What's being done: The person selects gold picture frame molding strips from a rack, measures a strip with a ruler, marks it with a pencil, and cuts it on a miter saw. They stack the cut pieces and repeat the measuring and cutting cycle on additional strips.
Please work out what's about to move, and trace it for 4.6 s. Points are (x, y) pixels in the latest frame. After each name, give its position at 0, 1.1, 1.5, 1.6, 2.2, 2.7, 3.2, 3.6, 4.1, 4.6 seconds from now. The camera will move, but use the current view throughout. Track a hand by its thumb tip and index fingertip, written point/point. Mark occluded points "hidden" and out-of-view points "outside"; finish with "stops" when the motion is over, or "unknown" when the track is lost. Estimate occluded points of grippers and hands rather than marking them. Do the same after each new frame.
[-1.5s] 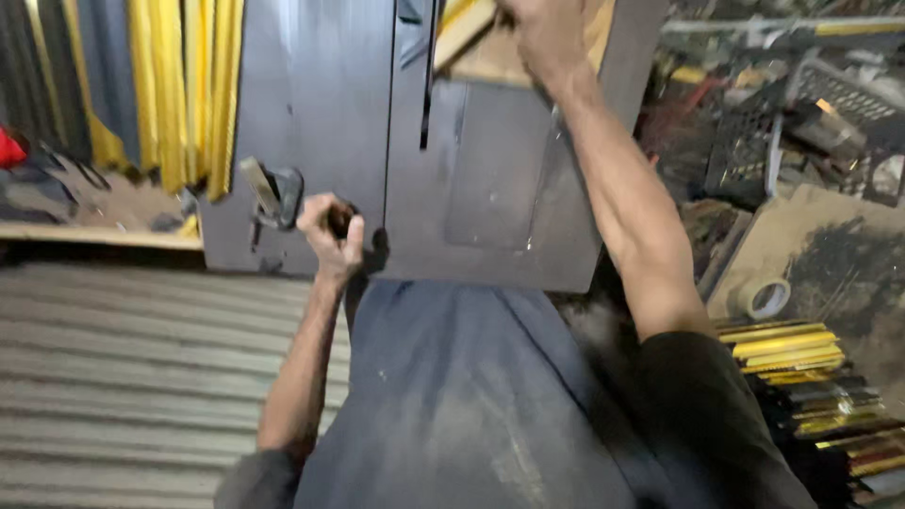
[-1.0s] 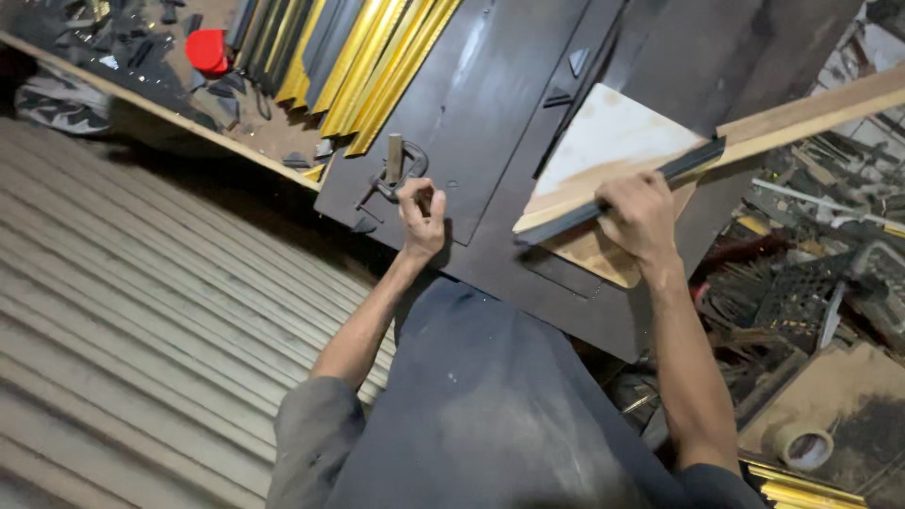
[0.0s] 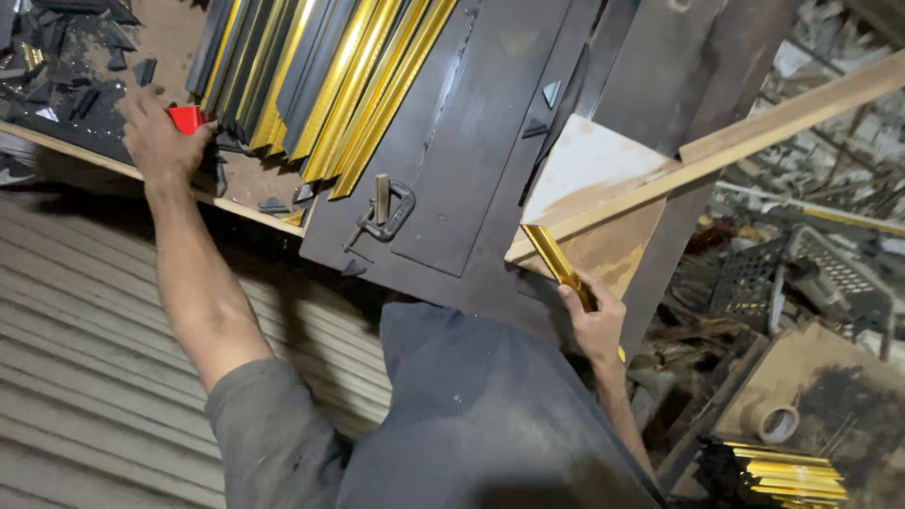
red tape measure: (184, 120) (487, 281) (448, 261) (450, 278) (499, 286) (522, 298) (551, 302) (568, 338) (554, 355) (561, 359)
gold and black molding strip: (568, 280) (467, 270) (367, 260) (384, 260) (424, 288) (461, 279) (375, 248) (437, 266) (447, 284) (436, 289)
left hand: (214, 120)/(146, 76) (457, 256)/(471, 245) (384, 243)/(380, 240) (403, 248)/(398, 246) (462, 263)/(457, 273) (486, 285)/(486, 273) (342, 212)/(367, 199) (333, 249)/(362, 228) (354, 260)/(371, 242) (235, 273)/(207, 250)
right hand: (564, 286)/(578, 269) (495, 282)/(475, 271) (441, 284)/(427, 265) (443, 291)/(436, 270) (476, 298)/(499, 254) (496, 298)/(525, 286) (524, 292)/(535, 274) (541, 325)/(549, 307) (527, 335)/(536, 324) (537, 342)/(549, 330)

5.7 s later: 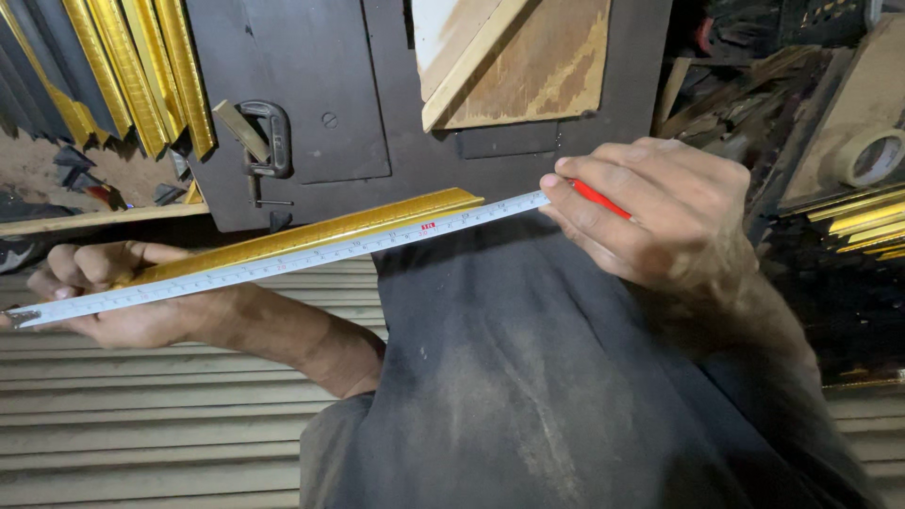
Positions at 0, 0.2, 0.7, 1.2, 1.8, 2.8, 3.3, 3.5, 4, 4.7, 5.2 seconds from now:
red tape measure: (600, 199) (594, 194) (538, 210) (511, 195) (481, 179) (481, 179) (481, 179) (481, 179) (471, 160) (466, 136) (521, 154)
gold and black molding strip: (290, 238) (289, 234) (223, 239) (305, 209) (482, 16) outside outside (370, 75) (363, 130) (355, 194) (256, 162)
wooden miter jig with long fence: (509, 28) (509, 28) (509, 28) (509, 28) (513, 18) outside outside stops
left hand: (43, 319)/(94, 288) (37, 311)/(87, 287) (51, 276)/(85, 249) (212, 236)/(196, 187) (422, 98)/(417, 85) (319, 130)/(317, 118) (291, 119)/(277, 99) (251, 118)/(267, 73) (251, 105)/(233, 59) (453, 140)/(428, 118) (117, 187)/(109, 130)
right hand: (541, 197)/(550, 180) (543, 200)/(552, 180) (501, 221)/(501, 167) (427, 210)/(420, 160) (495, 77)/(470, 22) unknown

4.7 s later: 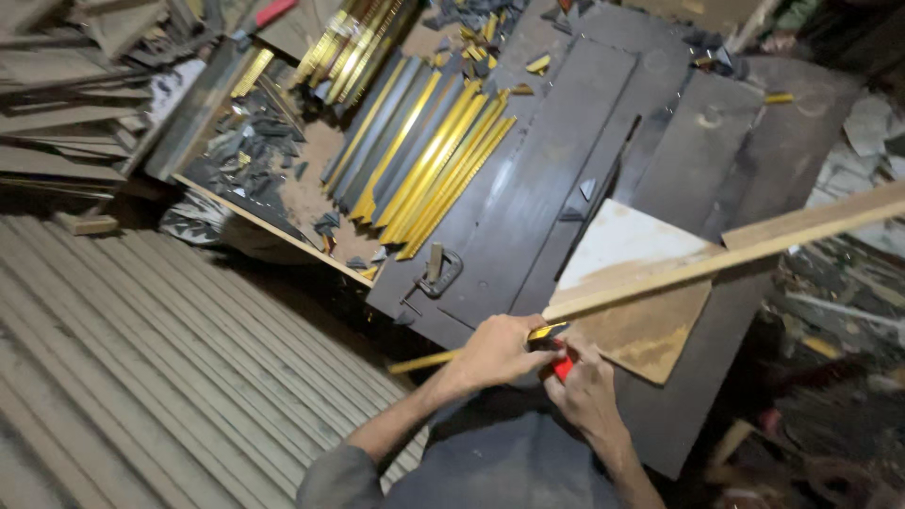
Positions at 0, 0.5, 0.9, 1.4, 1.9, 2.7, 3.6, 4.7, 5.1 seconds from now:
red tape measure: (564, 366) (601, 400) (580, 414) (572, 402) (581, 403) (697, 434) (694, 440) stops
gold and black molding strip: (474, 351) (459, 294) (473, 303) (475, 315) (480, 313) (409, 332) (394, 336) stops
left hand: (560, 359)/(549, 337) (400, 263)/(410, 241) (388, 272)/(406, 258) (392, 281)/(410, 265) (402, 281)/(381, 253) (287, 284)/(308, 270) (288, 281)/(296, 264) (294, 284)/(311, 274) (295, 282)/(309, 273)
right hand: (553, 366)/(564, 330) (579, 389)/(582, 369) (560, 405)/(567, 387) (549, 401)/(556, 386) (552, 401)/(559, 385) (652, 406)/(665, 400) (645, 408)/(660, 403) stops

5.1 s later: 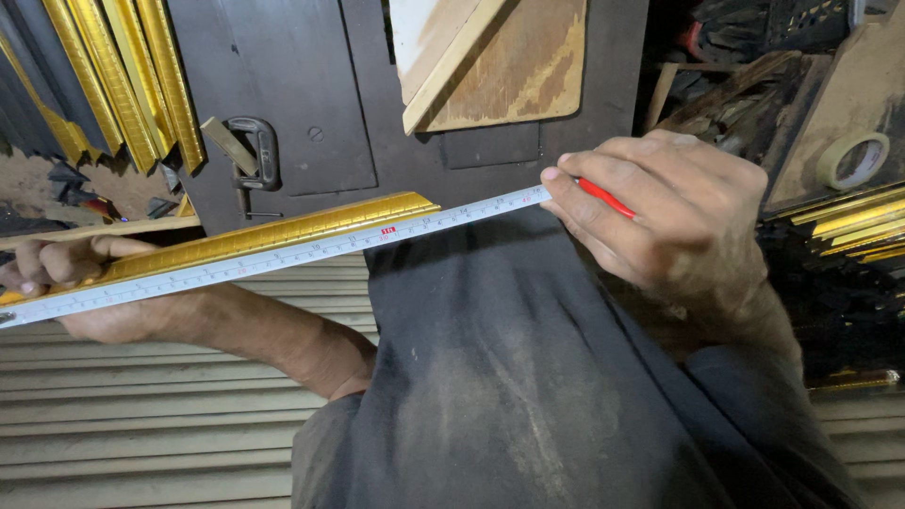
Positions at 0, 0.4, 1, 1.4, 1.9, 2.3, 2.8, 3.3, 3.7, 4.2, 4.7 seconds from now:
left hand: (56, 285)/(65, 258) (42, 293)/(61, 267) (18, 292)/(43, 282) (23, 294)/(47, 279) (26, 297)/(47, 278) (22, 293)/(44, 276) (83, 279)/(65, 253) (20, 288)/(45, 274) (21, 291)/(46, 273) (30, 273)/(62, 264) (32, 269)/(65, 261)

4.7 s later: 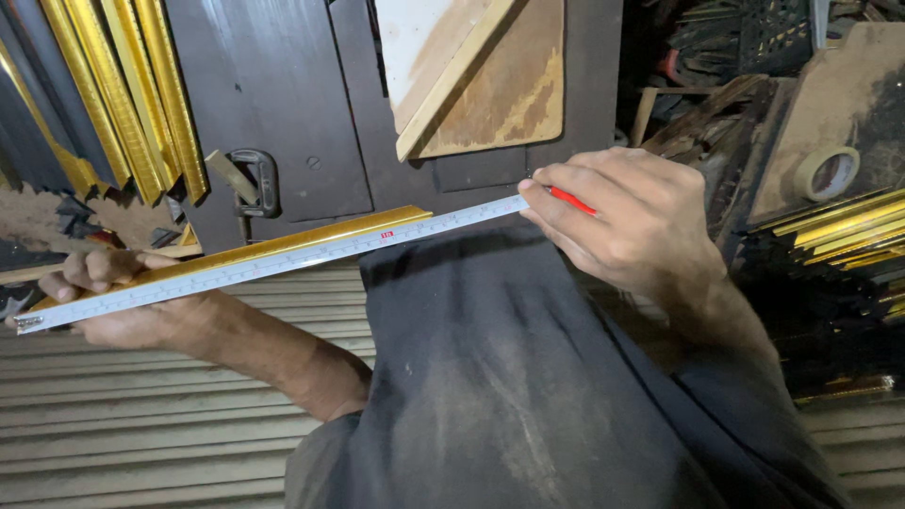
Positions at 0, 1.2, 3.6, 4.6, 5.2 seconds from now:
red tape measure: (571, 201) hidden (469, 204) stops
gold and black molding strip: (247, 253) (333, 212) outside outside (449, 4)
wooden miter jig with long fence: (472, 54) (472, 54) outside (460, 35) (460, 35)
small wooden block: (232, 177) (232, 177) (232, 177) (402, 156) (423, 145)
left hand: (44, 303)/(76, 294) (160, 128)/(181, 105) (304, 150)/(299, 153) (396, 81)/(360, 53) (424, 123)/(390, 89)
right hand: (524, 205)/(532, 189) (429, 203)/(437, 194) outside (435, 59)/(406, 28) (442, 71)/(411, 52)

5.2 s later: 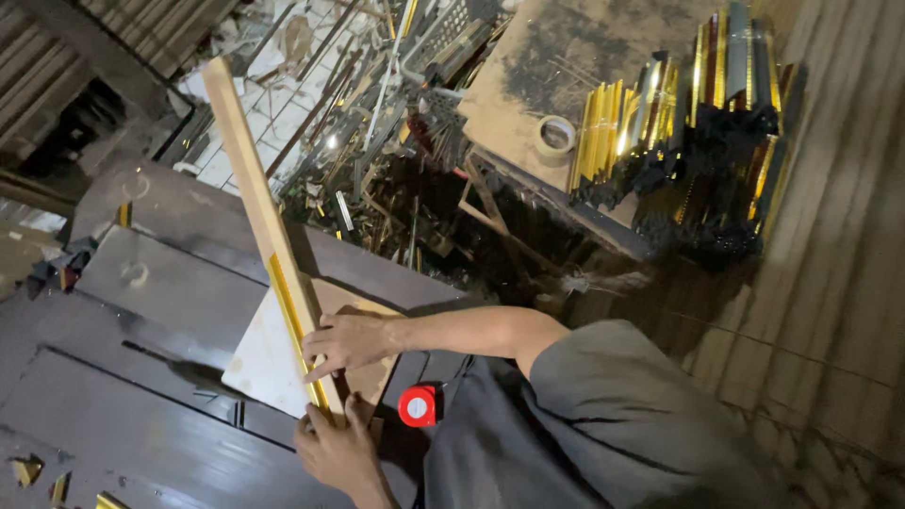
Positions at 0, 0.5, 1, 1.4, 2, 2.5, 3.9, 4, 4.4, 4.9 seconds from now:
gold and black molding strip: (300, 336) (307, 340) (306, 332) (308, 322) (323, 331) (307, 329) (290, 495) stops
wooden miter jig with long fence: (314, 353) (314, 353) (314, 353) (314, 353) (314, 353) (314, 353) (314, 353) (314, 353) (288, 350) (310, 345)
metal C-clamp: outside outside outside outside outside outside outside outside (311, 381) (334, 325)
small wooden block: (359, 413) (350, 401) (365, 409) (339, 311) hidden hidden hidden hidden hidden hidden
left hand: (349, 402)/(312, 413) (351, 395)/(317, 399) (352, 398)/(329, 406) (355, 402)/(322, 406) (363, 411)/(334, 414) (354, 403)/(333, 402) outside outside (313, 400)/(303, 392) (329, 327)/(308, 322)
right hand: (330, 366)/(303, 383) (351, 374)/(336, 377) (393, 438)/(374, 437) (366, 300)/(351, 308) unknown

